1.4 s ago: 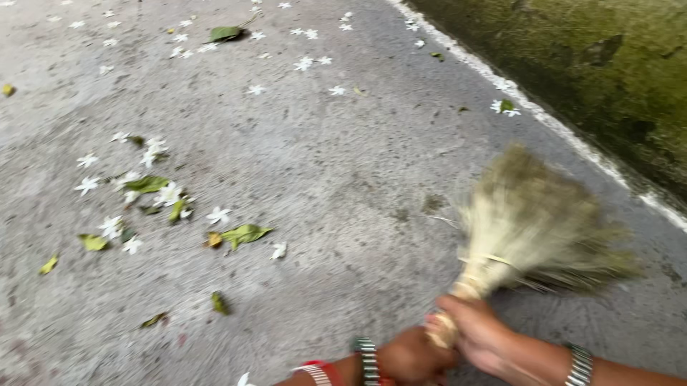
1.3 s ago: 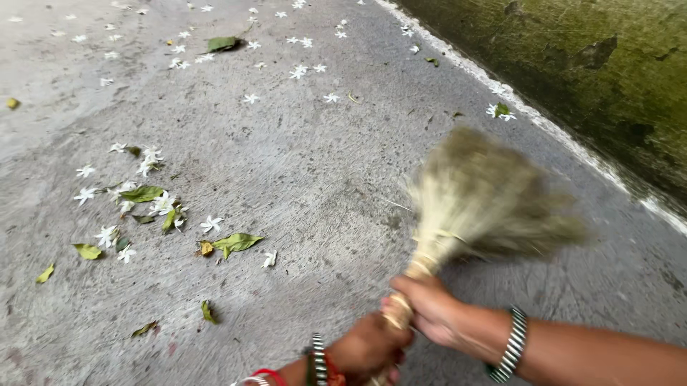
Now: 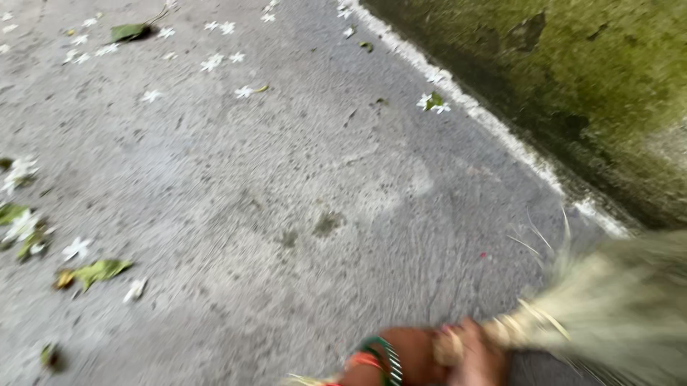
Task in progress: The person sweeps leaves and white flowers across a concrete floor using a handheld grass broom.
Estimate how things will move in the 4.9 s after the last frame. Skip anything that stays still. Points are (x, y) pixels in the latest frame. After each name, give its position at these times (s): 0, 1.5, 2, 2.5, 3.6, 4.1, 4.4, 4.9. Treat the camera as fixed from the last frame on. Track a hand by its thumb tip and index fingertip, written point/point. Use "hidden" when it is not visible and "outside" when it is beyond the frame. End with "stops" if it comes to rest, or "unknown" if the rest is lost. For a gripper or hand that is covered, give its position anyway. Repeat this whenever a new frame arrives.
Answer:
grass broom: (585, 309) (288, 162) (585, 285) (339, 147) (234, 181) (408, 120) (374, 131) (205, 204)
left hand: (435, 343)/(419, 323) (330, 274)/(318, 277) (431, 303)/(413, 293) (345, 273)/(332, 280) (286, 312)/(268, 314) (389, 269)/(369, 261) (360, 230)/(356, 234) (294, 323)/(279, 332)
right hand: (464, 300)/(459, 303) (278, 253)/(288, 242) (450, 297)/(451, 304) (310, 226)/(318, 227) (234, 280)/(248, 261) (367, 210)/(375, 208) (340, 200)/(343, 200) (236, 308)/(249, 275)

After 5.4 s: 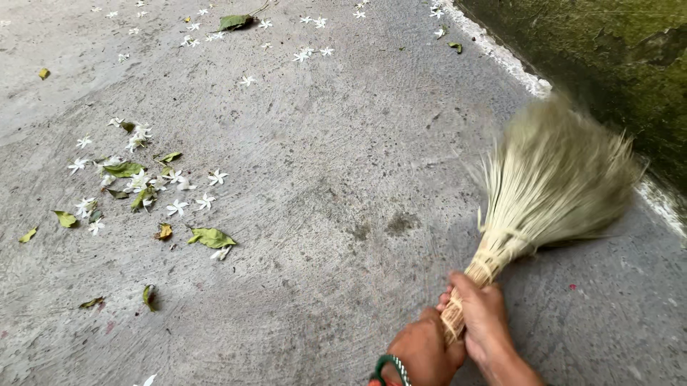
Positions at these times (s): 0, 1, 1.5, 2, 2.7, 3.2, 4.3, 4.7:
grass broom: (531, 209) (628, 286) (379, 196) outside (472, 172) (522, 147) (429, 175) (381, 186)
left hand: (451, 344)/(428, 326) (466, 382)/(444, 347) (356, 355)/(340, 337) outside/(472, 382) (409, 291)/(384, 282) (475, 331)/(447, 296) (416, 330)/(384, 305) (358, 308)/(355, 295)
right hand: (447, 271)/(449, 274) (500, 345)/(489, 352) (337, 285)/(339, 287) (548, 378)/(535, 374) (404, 226)/(402, 230) (466, 241)/(468, 235) (385, 264)/(390, 269) (324, 270)/(328, 271)

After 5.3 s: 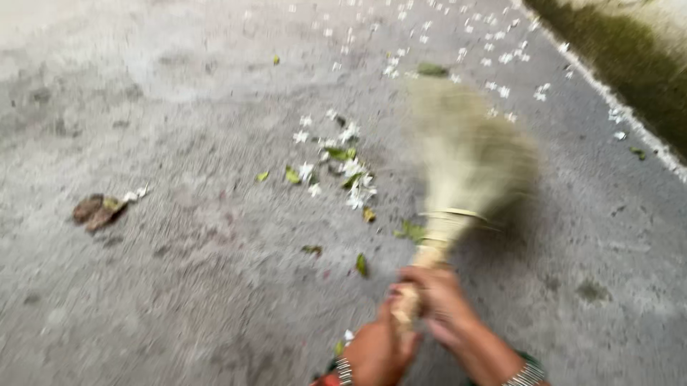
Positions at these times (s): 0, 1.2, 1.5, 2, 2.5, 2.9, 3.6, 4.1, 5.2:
grass broom: (459, 191) (460, 235) (497, 296) (300, 200) (469, 362) (295, 247) (375, 312) (325, 209) (443, 226)
left hand: (415, 342)/(385, 303) outside/(353, 350) (389, 383)/(377, 361) (274, 324)/(262, 312) outside outside outside (270, 374)/(262, 361) (383, 334)/(375, 341)
right hand: (407, 276)/(407, 279) (379, 313)/(378, 316) (412, 322)/(411, 325) (260, 258)/(266, 261) (378, 385)/outside (216, 312)/(218, 320) (268, 380)/outside (284, 292)/(283, 293) (398, 277)/(399, 281)

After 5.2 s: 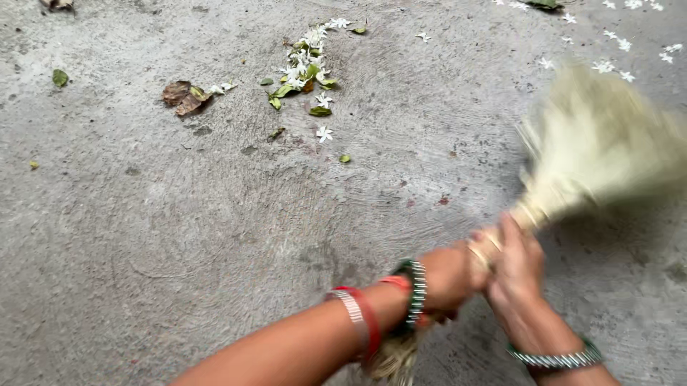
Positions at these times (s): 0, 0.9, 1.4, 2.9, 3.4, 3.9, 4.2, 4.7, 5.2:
grass broom: (574, 172) (397, 89) (497, 199) (534, 142) (419, 129) (565, 171) (487, 150) (450, 116) (630, 192)
left hand: (482, 266)/(465, 272) (378, 235)/(367, 219) (417, 295)/(410, 290) (449, 274)/(438, 261) (386, 243)/(377, 236) (482, 312)/(463, 279) (438, 261)/(417, 237) (450, 248)/(415, 223) (558, 257)/(559, 250)
right hand: (497, 218)/(493, 222) (367, 187)/(378, 178) (425, 251)/(426, 254) (456, 231)/(461, 231) (362, 202)/(369, 202) (483, 241)/(488, 244) (424, 218)/(431, 217) (420, 194)/(424, 192) (540, 226)/(542, 230)

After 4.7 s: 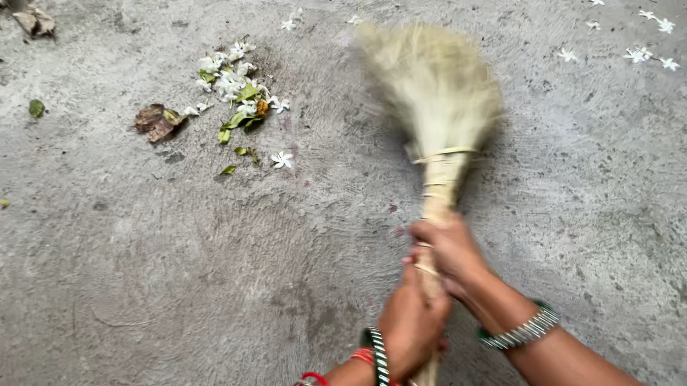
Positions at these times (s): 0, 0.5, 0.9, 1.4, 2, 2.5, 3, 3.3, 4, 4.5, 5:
grass broom: (442, 134) (675, 217) (510, 72) outside (584, 115) outside outside outside outside outside outside
left hand: (442, 293)/(405, 257) (579, 298)/(582, 287) (551, 251)/(493, 221) outside (536, 269)/(509, 240) outside (667, 197)/(653, 210) outside (677, 225)/(653, 230) outside/(654, 244) outside
right hand: (408, 225)/(415, 222) (561, 252)/(563, 256) (486, 188)/(490, 186) outside (592, 214)/(580, 196) outside (617, 154)/(606, 156) outside/(668, 154) (675, 180)/(664, 182) outside outside

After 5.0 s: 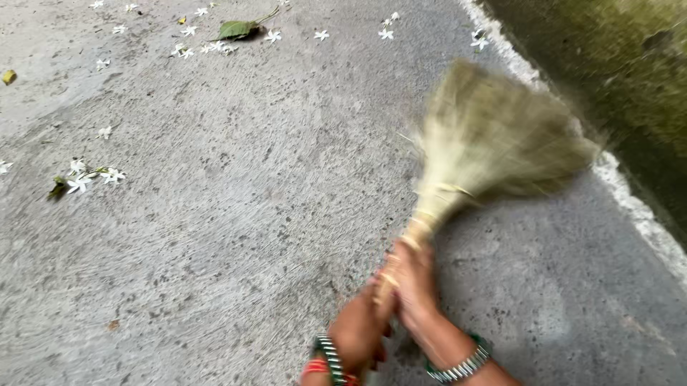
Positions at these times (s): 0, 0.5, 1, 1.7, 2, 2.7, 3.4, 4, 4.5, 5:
grass broom: (464, 166) (278, 155) (491, 156) (307, 131) (520, 162) (172, 202) (420, 146) (494, 103) (354, 138) (506, 143)
left hand: (391, 298)/(378, 286) (349, 313)/(343, 307) (419, 270)/(411, 282) (356, 299)/(348, 295) (463, 271)/(445, 278) (245, 343)/(250, 344) (379, 275)/(382, 290) (463, 271)/(447, 271) (366, 271)/(361, 268) (481, 256)/(463, 249)
right hand: (398, 243)/(405, 239) (307, 279)/(311, 249) (425, 220)/(422, 226) (326, 263)/(340, 232) (456, 223)/(453, 226) (210, 328)/(220, 284) (371, 236)/(375, 235) (451, 220)/(459, 210) (340, 239)/(353, 222) (458, 218)/(461, 224)

